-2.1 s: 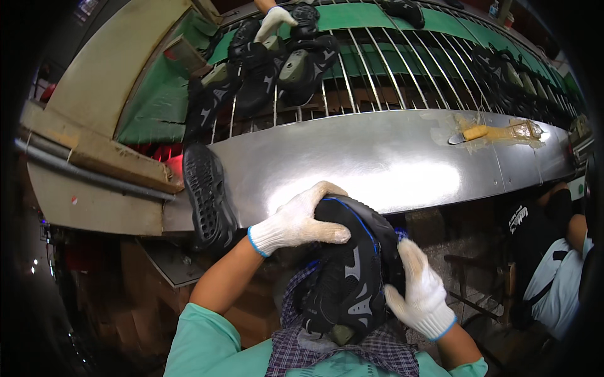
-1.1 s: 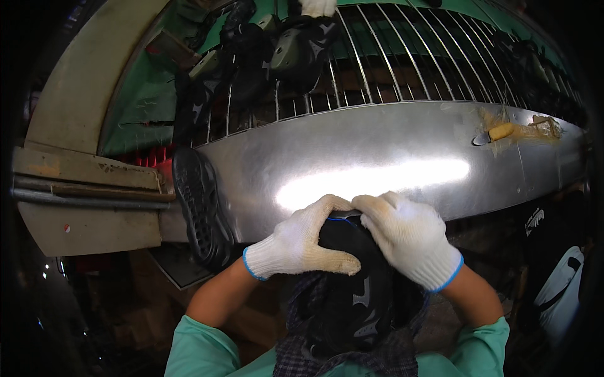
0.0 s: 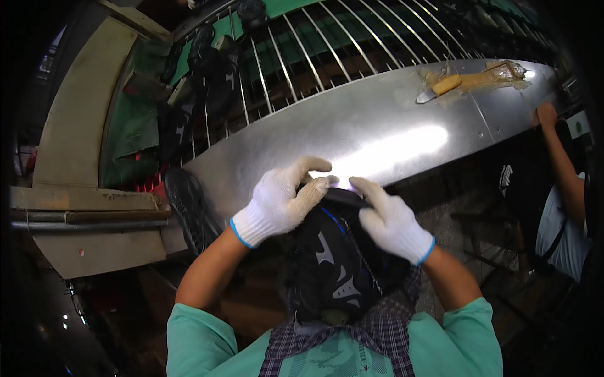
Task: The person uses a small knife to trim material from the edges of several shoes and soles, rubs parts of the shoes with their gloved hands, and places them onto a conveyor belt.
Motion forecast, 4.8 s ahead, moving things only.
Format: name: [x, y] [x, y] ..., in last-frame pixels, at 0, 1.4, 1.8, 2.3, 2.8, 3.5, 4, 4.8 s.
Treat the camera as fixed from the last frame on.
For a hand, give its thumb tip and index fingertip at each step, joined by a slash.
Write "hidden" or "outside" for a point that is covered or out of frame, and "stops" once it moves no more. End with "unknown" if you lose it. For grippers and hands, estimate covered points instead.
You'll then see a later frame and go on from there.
black sneaker with sole: [335, 256] [322, 281] [322, 290] [324, 286] [313, 299] [335, 261] [334, 260] [363, 246]
left hand: [324, 183]/[322, 167] [261, 191]/[288, 172] [271, 202]/[294, 178] [248, 200]/[284, 176] [270, 212]/[281, 178] [325, 293]/[321, 225] [303, 282]/[301, 224] [361, 294]/[342, 263]
right hand: [366, 211]/[360, 177] [341, 233]/[340, 201] [332, 224]/[340, 220] [275, 191]/[316, 198] [314, 283]/[293, 188] [405, 242]/[365, 218] [395, 262]/[393, 238] [375, 292]/[385, 235]

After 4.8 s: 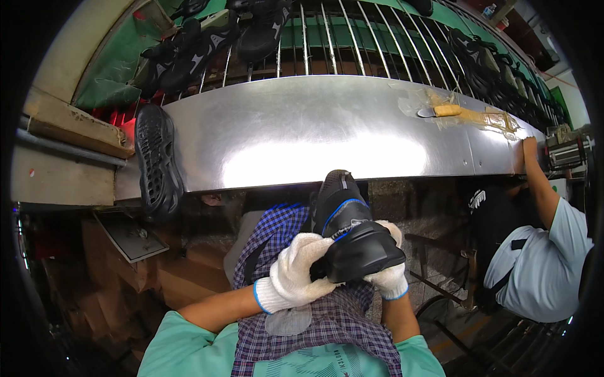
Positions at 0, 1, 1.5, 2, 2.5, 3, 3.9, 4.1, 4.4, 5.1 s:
black sneaker with sole: [351, 231] [354, 228] [340, 71] [301, 57] [262, 65] [403, 147] [351, 201] [347, 200] [321, 203] [325, 206]
left hand: [338, 280]/[333, 241] [306, 269]/[295, 248] [323, 118]/[278, 2] [295, 37]/[252, 1] [242, 43]/[207, 22] [401, 233]/[433, 164] [381, 295]/[395, 287] [345, 305]/[365, 300] [291, 294]/[300, 285] [289, 302]/[309, 297]
right hand: [354, 280]/[370, 226] [353, 262]/[350, 231] [406, 51]/[396, 24] [310, 3]/outside [302, 112]/[314, 77] [452, 190]/[488, 126] [394, 251]/[421, 202] [400, 232]/[402, 186] [351, 240]/[356, 204] [347, 270]/[366, 254]

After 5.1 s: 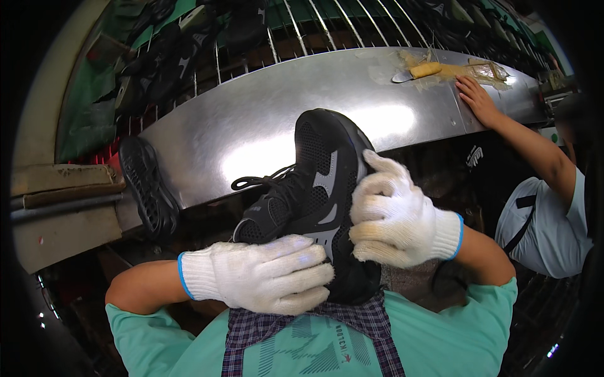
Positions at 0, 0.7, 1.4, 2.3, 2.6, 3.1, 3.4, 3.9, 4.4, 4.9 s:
black sneaker with sole: [323, 200] [320, 196] [315, 199] [318, 190] [319, 189] [311, 185] [306, 186] [304, 192] [337, 168] [319, 178]
left hand: [306, 294]/[322, 289] [304, 298]/[317, 292] [301, 292]/[311, 287] [304, 286]/[315, 283] [309, 285]/[321, 281] [305, 276]/[319, 273] [299, 277]/[313, 274] [296, 270]/[311, 266] [328, 240]/[350, 214] [337, 258]/[353, 252]
right hand: [354, 259]/[369, 240] [344, 265]/[348, 243] [337, 266]/[348, 254] [354, 281]/[353, 270] [351, 240]/[366, 190] [337, 206]/[358, 163] [339, 183]/[338, 155] [304, 145]/[316, 112] [391, 217]/[415, 167] [358, 216]/[374, 177]

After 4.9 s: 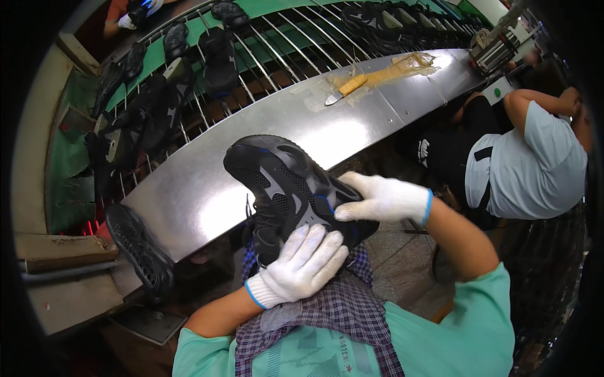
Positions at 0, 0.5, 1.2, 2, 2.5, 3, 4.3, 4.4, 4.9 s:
black sneaker with sole: [294, 196] [320, 64] [291, 13] [291, 13] [291, 13] [291, 13] [291, 13] [291, 13] hidden
black sneaker upper on last: [219, 64] [219, 64] [238, 55] [293, 236] [329, 239] [329, 236] [311, 255] stops
black rubber sole: [140, 251] [140, 251] [140, 251] [140, 251] [140, 251] [161, 240] [286, 192] [286, 199] [287, 199]
left hand: [331, 260]/[342, 249] [217, 217]/[192, 200] [206, 210]/[199, 209] [279, 221]/[269, 196] [121, 183]/[102, 181] [119, 195]/[127, 191] [267, 217]/[273, 190] [265, 220]/[273, 194] [258, 221]/[268, 199]
right hand: [337, 218]/[342, 186] [349, 39]/[326, 45] [253, 41]/[259, 50] [329, 198]/[292, 198] [332, 209]/[302, 221] [336, 199]/[314, 206] [332, 219]/[304, 226] [329, 224]/[301, 229] [324, 223]/[301, 219]

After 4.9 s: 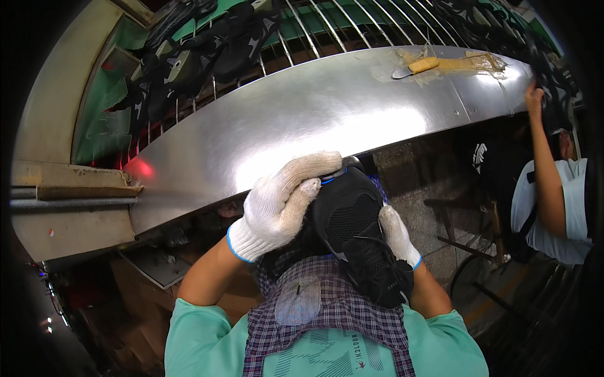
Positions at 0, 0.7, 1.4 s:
black sneaker upper on last: [359, 236] [394, 224] [395, 226]
black rubber sole: [343, 167] [369, 178] [380, 180]
left hand: [310, 182]/[328, 159] [354, 209]/[355, 164] [358, 226]/[356, 180]
right hand: [379, 203]/[352, 193] [416, 195]/[380, 190] [419, 197]/[391, 189]

